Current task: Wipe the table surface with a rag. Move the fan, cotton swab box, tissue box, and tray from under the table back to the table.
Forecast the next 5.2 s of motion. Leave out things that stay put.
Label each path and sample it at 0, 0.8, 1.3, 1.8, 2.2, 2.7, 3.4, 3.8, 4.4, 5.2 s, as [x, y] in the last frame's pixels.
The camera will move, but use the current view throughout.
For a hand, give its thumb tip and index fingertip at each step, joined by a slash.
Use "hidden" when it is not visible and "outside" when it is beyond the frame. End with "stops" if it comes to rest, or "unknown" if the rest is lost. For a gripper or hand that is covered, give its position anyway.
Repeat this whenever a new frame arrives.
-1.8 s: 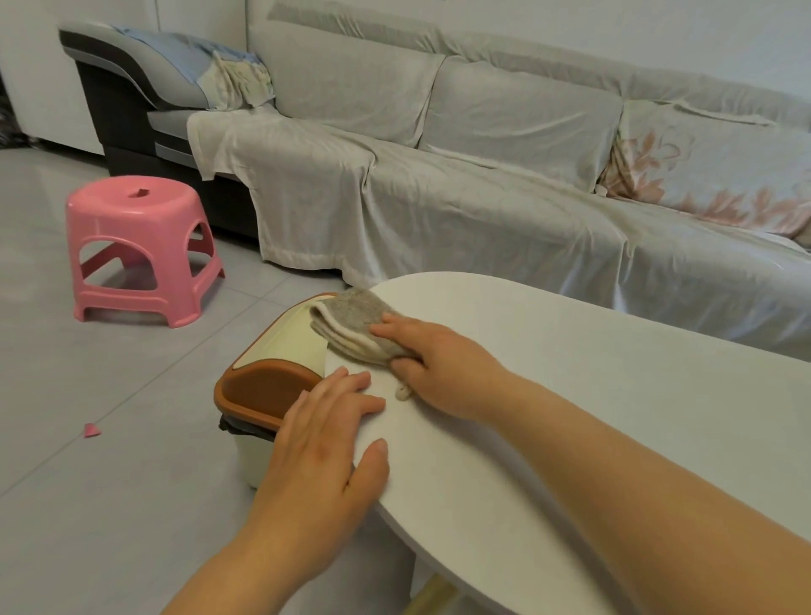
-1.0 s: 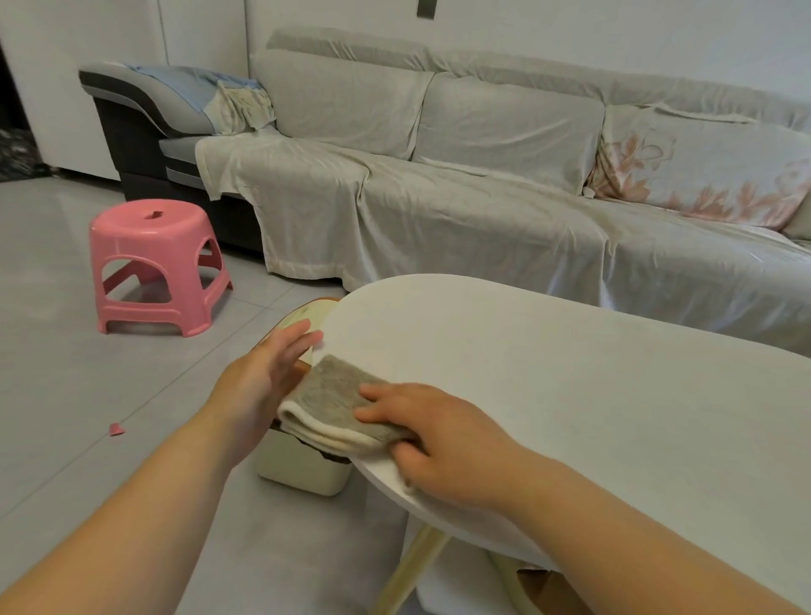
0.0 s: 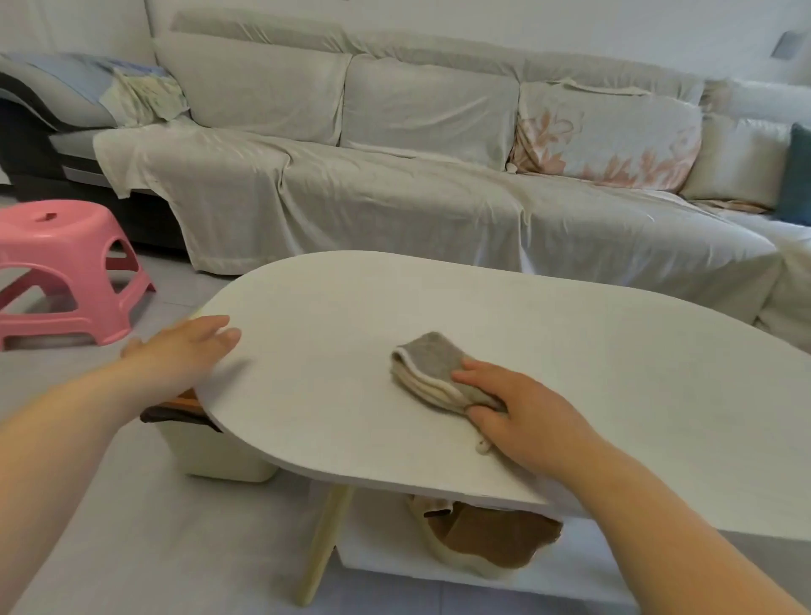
folded gray rag: [440, 374] [506, 357] [523, 288] [531, 306] [494, 374] [595, 406] [770, 396] outside outside outside
beige bear-shaped fan: [436, 507] [436, 507] [436, 507] [436, 507] [436, 507] [436, 507] [436, 507] [436, 507] [431, 481] [425, 452]
left hand: [239, 325]/[231, 316] [384, 358]/[377, 330] [384, 358]/[377, 326] [383, 356]/[376, 328] [387, 360]/[377, 331] [387, 364]/[378, 338] [531, 403]/[536, 385] [537, 414]/[538, 390] [542, 565]/[562, 567] [436, 470]/[410, 473]
right hand: [462, 396]/[439, 357] [524, 380]/[505, 348] [534, 314]/[530, 295] [544, 326]/[536, 303] [510, 385]/[495, 356] [668, 350]/[660, 322] [779, 413]/[751, 385] outside outside/[795, 538] [461, 499]/[502, 455]

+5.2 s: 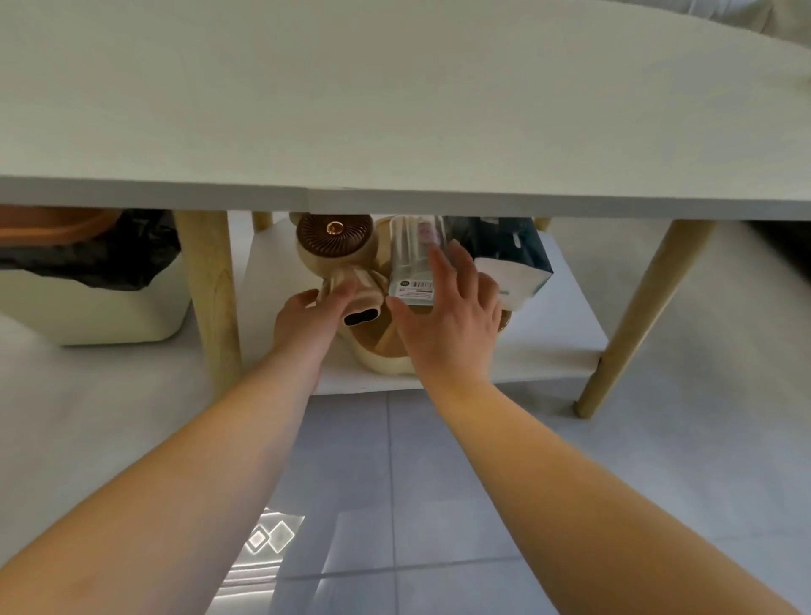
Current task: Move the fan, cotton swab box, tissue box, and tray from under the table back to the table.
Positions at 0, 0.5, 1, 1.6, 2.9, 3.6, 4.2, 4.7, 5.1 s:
beige bear-shaped fan: [342, 260] [343, 267] [346, 292] [357, 302] outside outside outside outside outside
clear green cotton swab box: [416, 257] [414, 261] [426, 287] [455, 346] hidden outside outside [806, 40] [791, 35]
left hand: [349, 269]/[327, 287] [373, 290]/[350, 301] [371, 330]/[360, 328] [365, 360]/[361, 343] outside outside outside outside [575, 33]/[568, 23]
right hand: [382, 292]/[432, 233] [389, 296]/[424, 257] [407, 305]/[467, 276] [436, 369]/[467, 331] unknown

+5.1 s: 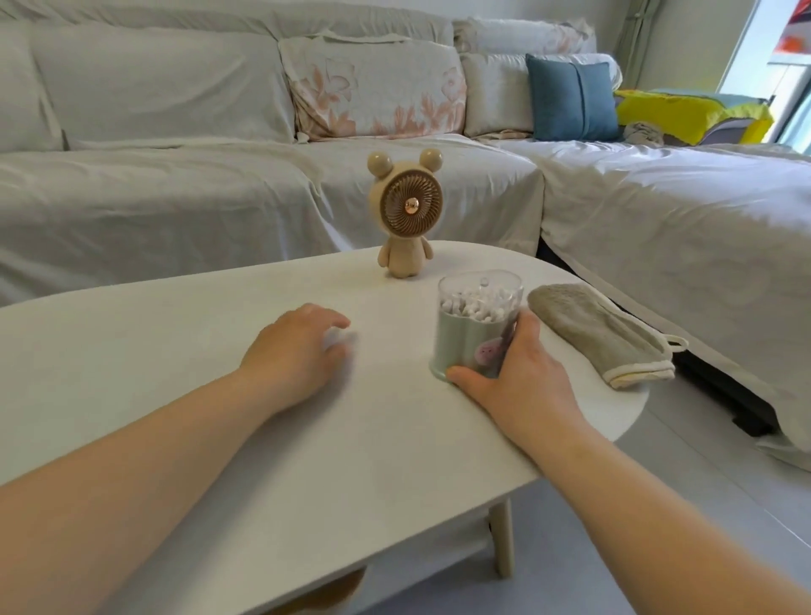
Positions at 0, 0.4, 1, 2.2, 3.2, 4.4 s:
clear green cotton swab box: [475, 326] [430, 277] stops
dark teal tissue pack: [349, 524] [349, 524] [349, 524] [354, 501] outside [468, 359]
left hand: [347, 332]/[348, 314] [307, 377]/[311, 344] [307, 392]/[316, 370] [274, 586]/[236, 545] [365, 606]/[338, 532] [428, 383]/[380, 338]
right hand: [441, 365]/[491, 311] [404, 311]/[454, 278] [460, 384]/[455, 357] [325, 506]/[401, 439] outside/[493, 557] [530, 357]/[514, 279]

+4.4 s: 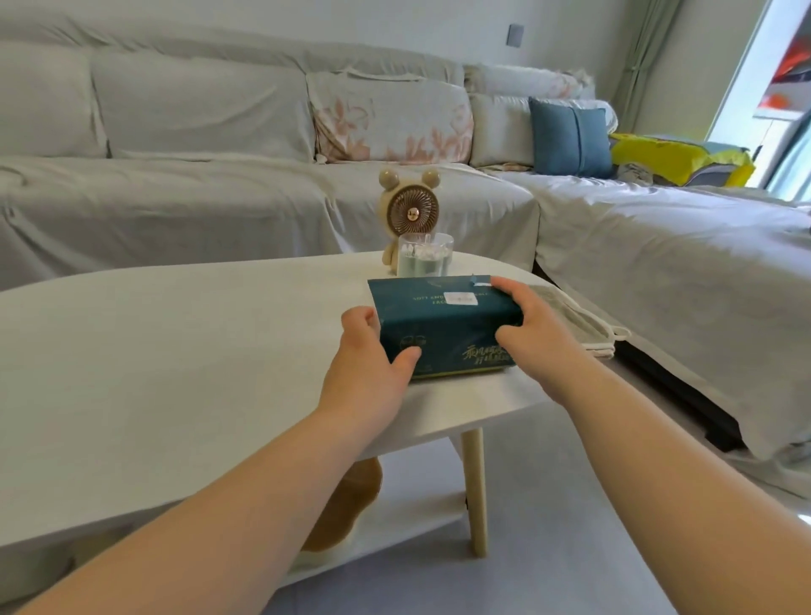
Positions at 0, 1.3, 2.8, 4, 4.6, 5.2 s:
dark teal tissue pack: [446, 326] [470, 312] stops
amber flower-shaped lidded tray: [342, 505] [342, 505] [335, 599] [236, 358] [195, 346] [138, 354]
left hand: [413, 335]/[379, 302] [240, 558]/[220, 559] outside [54, 278]/[85, 330] [41, 304]/[65, 301] [116, 437]/[76, 316]
right hand: [495, 326]/[486, 268] [358, 546]/[366, 539] [408, 565]/[422, 525] [379, 283]/[375, 262] [318, 297]/[326, 281] [230, 391]/[281, 297]

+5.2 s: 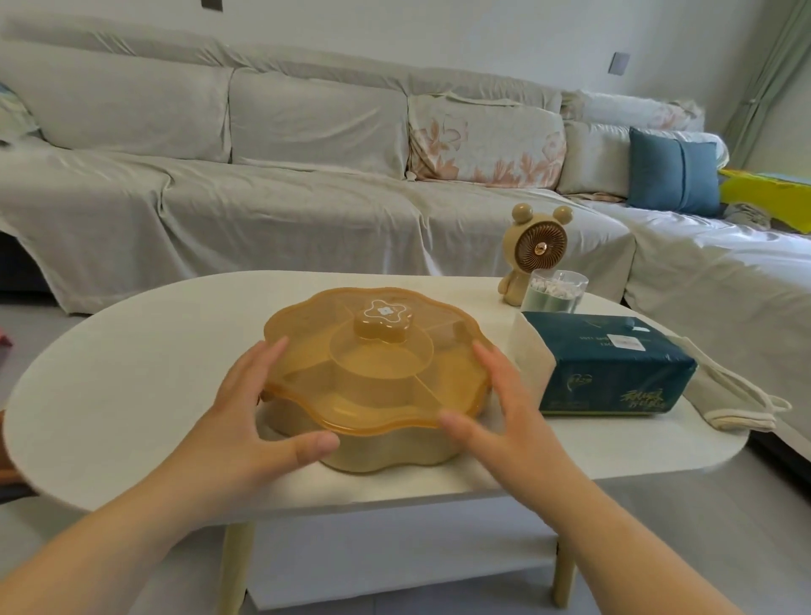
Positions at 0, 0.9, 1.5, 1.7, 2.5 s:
dark teal tissue pack: [602, 363] [602, 363] [590, 359] [589, 353] [589, 345]
amber flower-shaped lidded tray: [376, 372] [391, 306] stops
left hand: [351, 441]/[300, 325] [382, 340]/[332, 283] [399, 356]/[392, 303] [397, 354]/[391, 304] [397, 355]/[386, 300]
right hand: [431, 413]/[463, 328] [421, 355]/[456, 289] [542, 371]/[588, 313] [546, 364]/[589, 311] [554, 362]/[593, 306]

